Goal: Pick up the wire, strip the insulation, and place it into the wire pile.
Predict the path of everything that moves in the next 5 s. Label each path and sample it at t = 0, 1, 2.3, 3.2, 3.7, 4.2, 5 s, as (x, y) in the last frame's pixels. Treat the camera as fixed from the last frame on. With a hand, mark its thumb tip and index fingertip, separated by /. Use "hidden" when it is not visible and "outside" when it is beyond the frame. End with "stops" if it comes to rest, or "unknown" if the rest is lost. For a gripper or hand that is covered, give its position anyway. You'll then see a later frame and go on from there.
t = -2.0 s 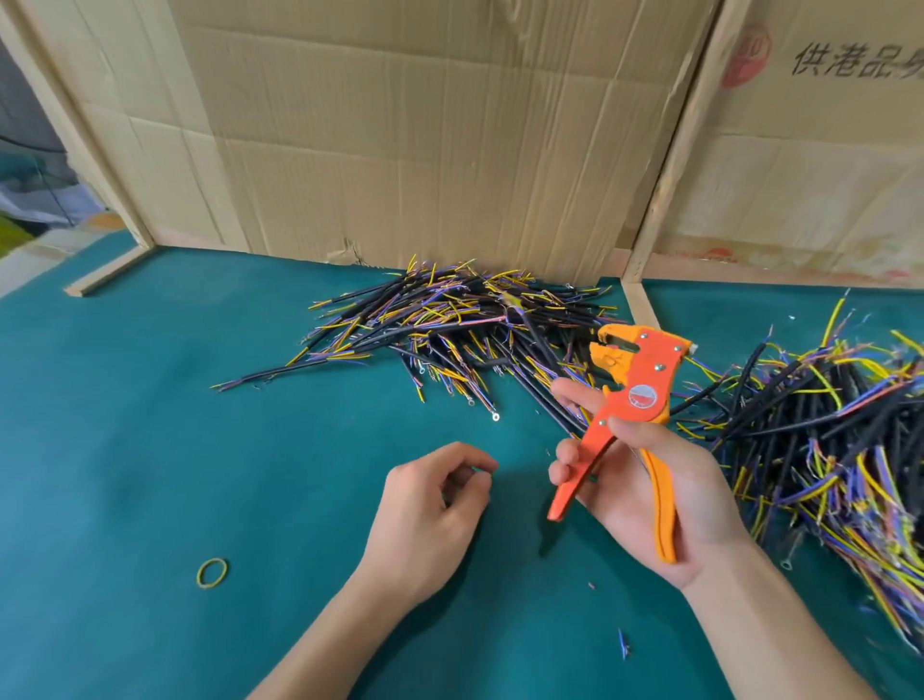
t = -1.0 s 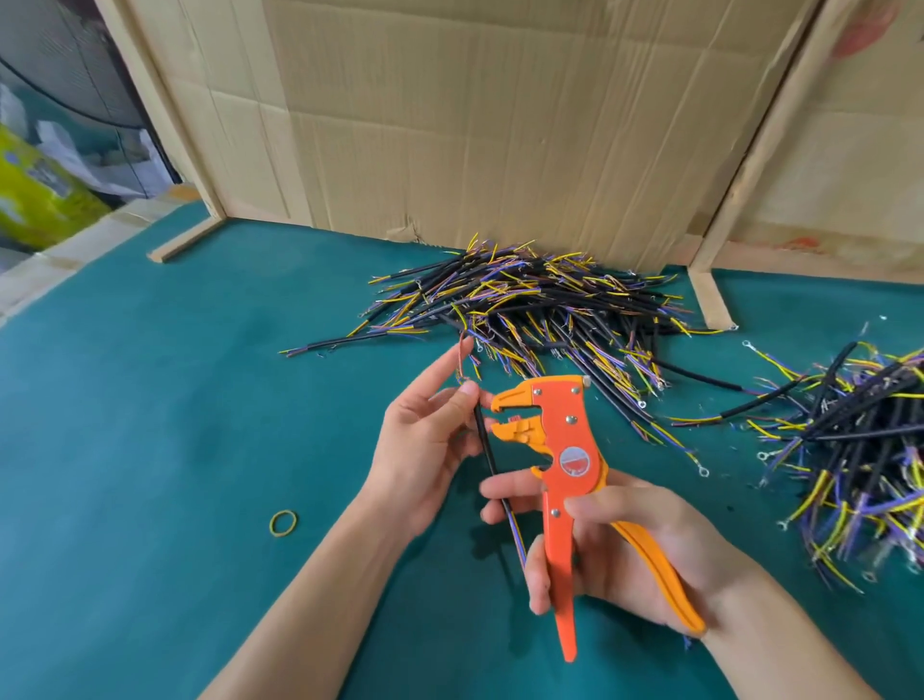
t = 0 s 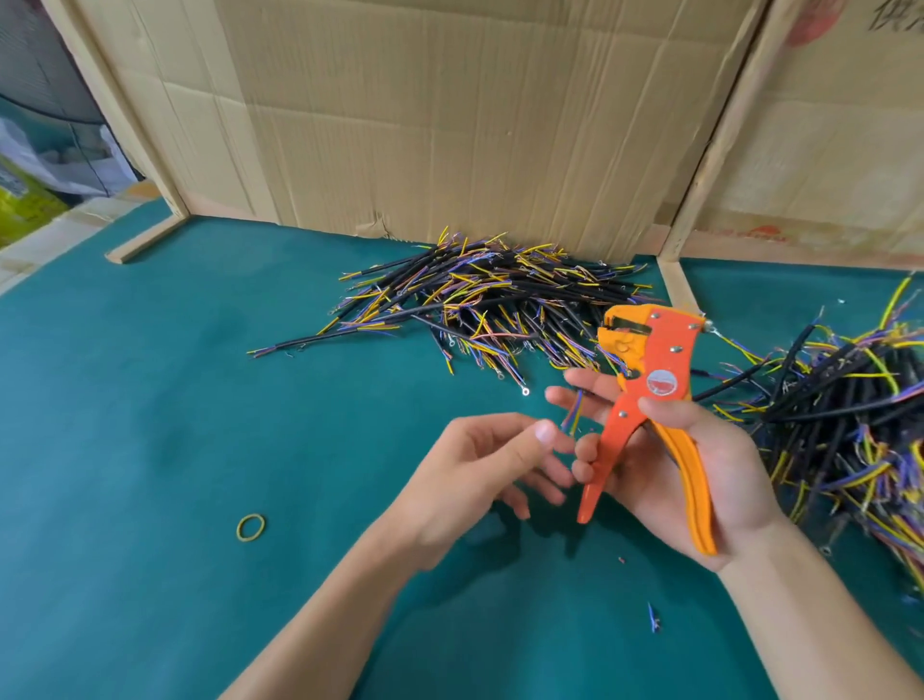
orange wire stripper: (658, 393) (721, 382) (662, 403) (601, 413) (599, 413) (590, 415) (597, 414)
black cable with colored leads: (580, 400) (597, 397) (496, 389) (521, 410) (494, 397) (493, 401) (472, 383)
left hand: (549, 421)/(574, 451) (507, 451)/(519, 463) (393, 370)/(392, 374) (512, 428)/(520, 421) (493, 414)/(494, 410) (495, 413)/(490, 416) (477, 391)/(470, 398)
right hand: (633, 409)/(564, 381) (707, 386)/(621, 364) (638, 420)/(577, 390) (579, 442)/(513, 399) (577, 438)/(515, 406) (564, 445)/(509, 413) (578, 439)/(516, 415)

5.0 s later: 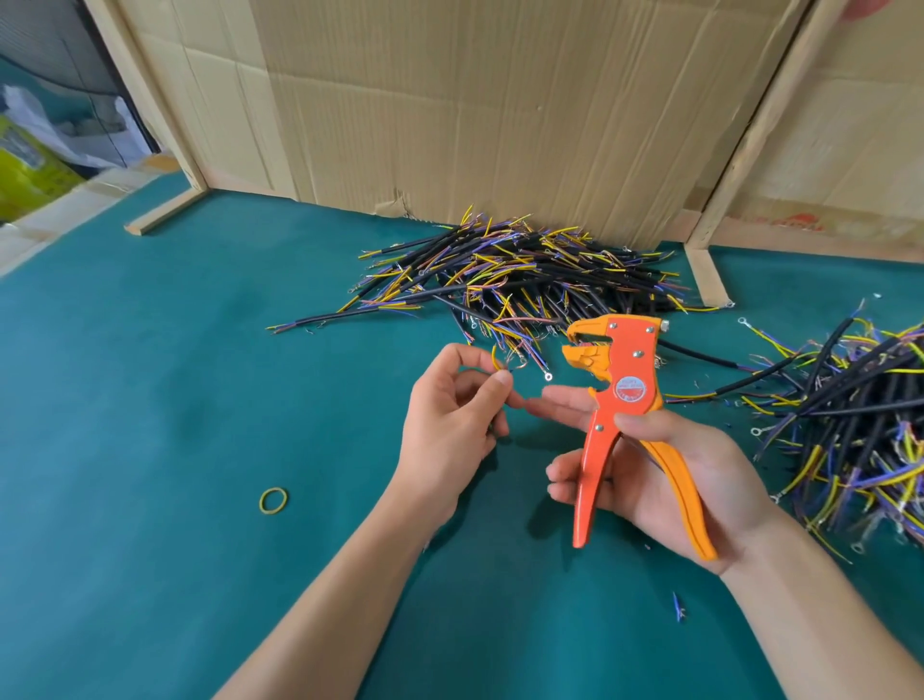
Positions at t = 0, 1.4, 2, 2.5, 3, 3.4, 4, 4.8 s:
orange wire stripper: (630, 400) (594, 422) (604, 415) (611, 413) (624, 397) (606, 404) (604, 405) (592, 403)
black cable with colored leads: (498, 365) (506, 367) (508, 369) (495, 365) (441, 524) (516, 370) (443, 537) (456, 508)
left hand: (502, 374)/(495, 380) (501, 380)/(507, 385) (506, 380)/(511, 384) (489, 376)/(499, 370) (522, 381)/(520, 390) (520, 374)/(518, 391) (523, 388)/(512, 398) (509, 383)/(506, 386)
right hand: (610, 425)/(543, 399) (553, 428)/(541, 447) (563, 410)/(571, 446) (587, 447)/(549, 433) (576, 437)/(552, 391) (563, 443)/(534, 393) (562, 441)/(533, 382) (556, 440)/(523, 389)

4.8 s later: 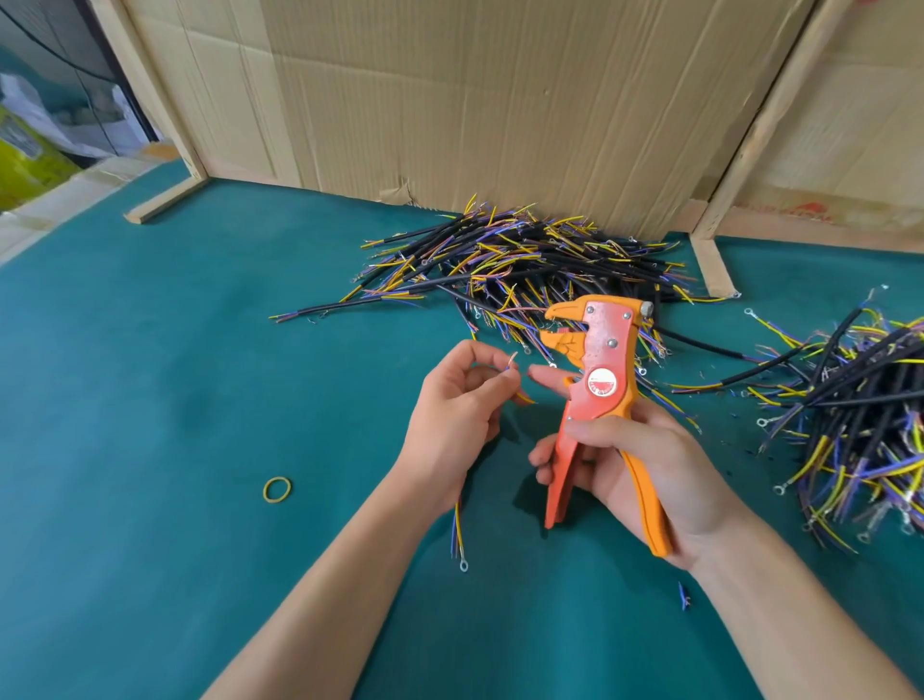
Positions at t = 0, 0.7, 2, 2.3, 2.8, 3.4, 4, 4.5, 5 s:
orange wire stripper: (599, 393) (602, 416) (619, 409) (611, 411) (652, 388) (691, 463) (681, 387) (682, 385) (712, 373)
black cable with colored leads: (461, 498) (454, 496) (451, 500) (448, 515) (448, 497) (817, 363) outside stops
black cable with colored leads: hidden hidden hidden hidden hidden hidden hidden (509, 355) (451, 399)
left hand: (514, 372)/(511, 375) (506, 362)/(503, 370) (533, 377)/(526, 389) (529, 385)/(531, 410) (513, 372)/(541, 398) (907, 216)/(904, 234) (506, 335)/(512, 302) (556, 377)/(567, 376) (565, 394)/(563, 404)
right hand: (562, 429)/(529, 379) (572, 439)/(530, 427) (574, 443)/(549, 440) (561, 460)/(585, 452) (611, 420)/(591, 405) (632, 420)/(600, 394) (649, 402)/(603, 382) (636, 409)/(590, 379) (660, 391)/(620, 367)

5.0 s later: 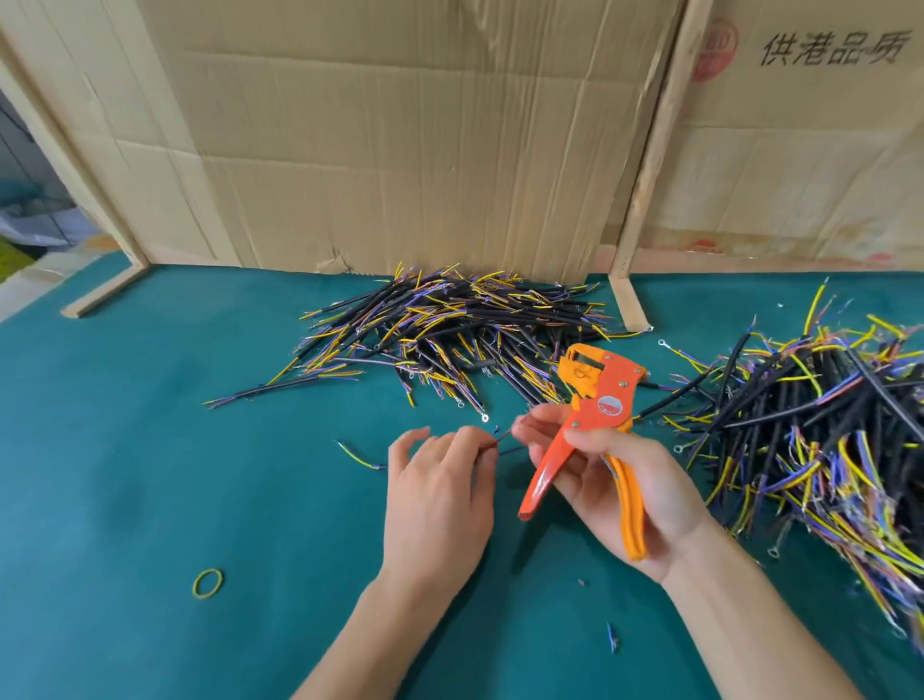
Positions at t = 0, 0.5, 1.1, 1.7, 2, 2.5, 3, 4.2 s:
orange wire stripper: (606, 416) (606, 410) (565, 418) (533, 438) stops
black cable with colored leads: (378, 466) (463, 418) (423, 385) (453, 406) (463, 408) (457, 406) (442, 409) (451, 429)
left hand: (487, 447)/(488, 457) (463, 427)/(475, 423) (420, 403)/(433, 402) (445, 414)/(455, 417) (449, 414)/(459, 406) (444, 411)/(450, 411) (443, 413)/(434, 391) (435, 410)/(449, 401)
right hand: (562, 438)/(530, 418) (563, 430)/(533, 412) (533, 452)/(498, 425) (499, 483)/(476, 458) (503, 489)/(476, 459) (505, 507)/(476, 468) (506, 500)/(476, 464) (508, 488)/(478, 457)

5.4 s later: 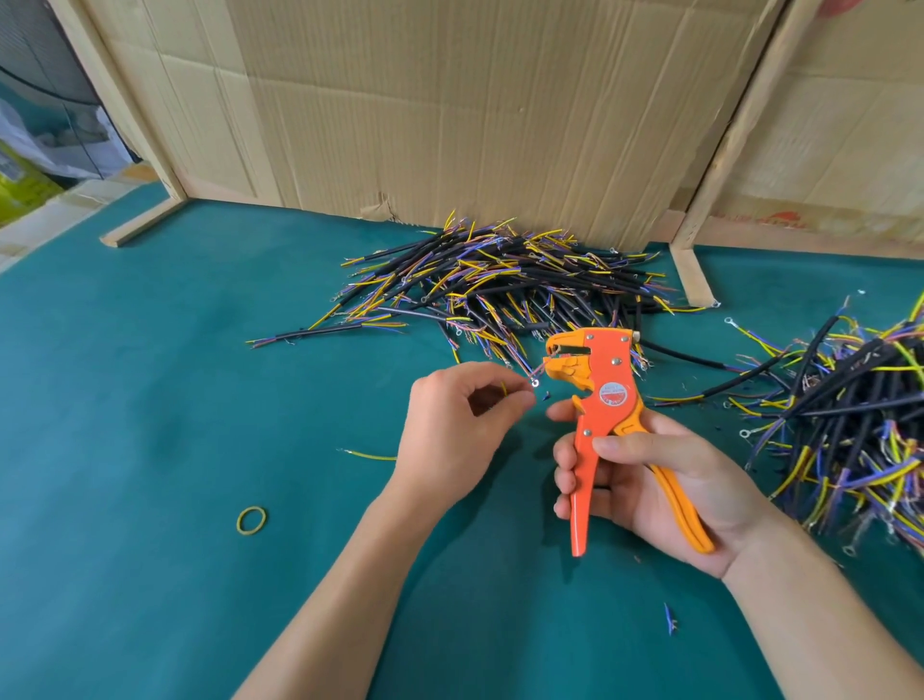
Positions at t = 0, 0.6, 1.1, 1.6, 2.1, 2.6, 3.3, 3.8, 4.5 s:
orange wire stripper: (612, 404) (612, 411) (614, 414) (628, 402) (629, 401) (600, 418) (605, 417) (598, 419) (607, 417)
black cable with colored leads: (501, 390) (516, 367) (515, 369) (501, 372) (470, 382) stops
left hand: (524, 397)/(527, 399) (498, 372)/(517, 367) (492, 369)/(517, 366) (500, 374)/(519, 365) (488, 361)/(497, 366) (492, 362)/(504, 373) stops
right hand: (582, 449)/(540, 417) (583, 477)/(543, 431) (571, 482)/(564, 443) (562, 450)/(595, 446) (588, 460)/(566, 423) (568, 493)/(543, 452) (561, 475)/(560, 454) (566, 495)/(548, 452) (559, 440)/(582, 464)

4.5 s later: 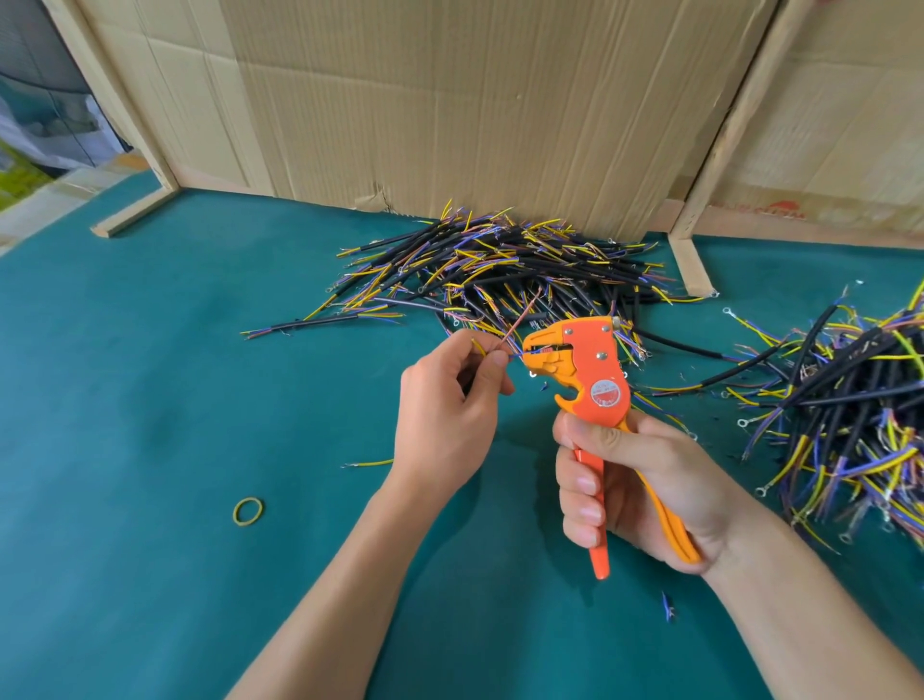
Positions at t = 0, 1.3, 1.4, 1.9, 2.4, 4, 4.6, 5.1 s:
orange wire stripper: (605, 406) (640, 392) (637, 392) (638, 394) (665, 385) hidden hidden hidden
left hand: (495, 354)/(508, 365) (573, 281)/(552, 286) (484, 290)/(462, 297) (440, 314)/(447, 314) (536, 455)/(562, 447) unknown
right hand: (557, 429)/(580, 453) (592, 446)/(564, 408) (587, 434)/(559, 404) (592, 427)/(563, 398) (621, 423)/(569, 384) unknown

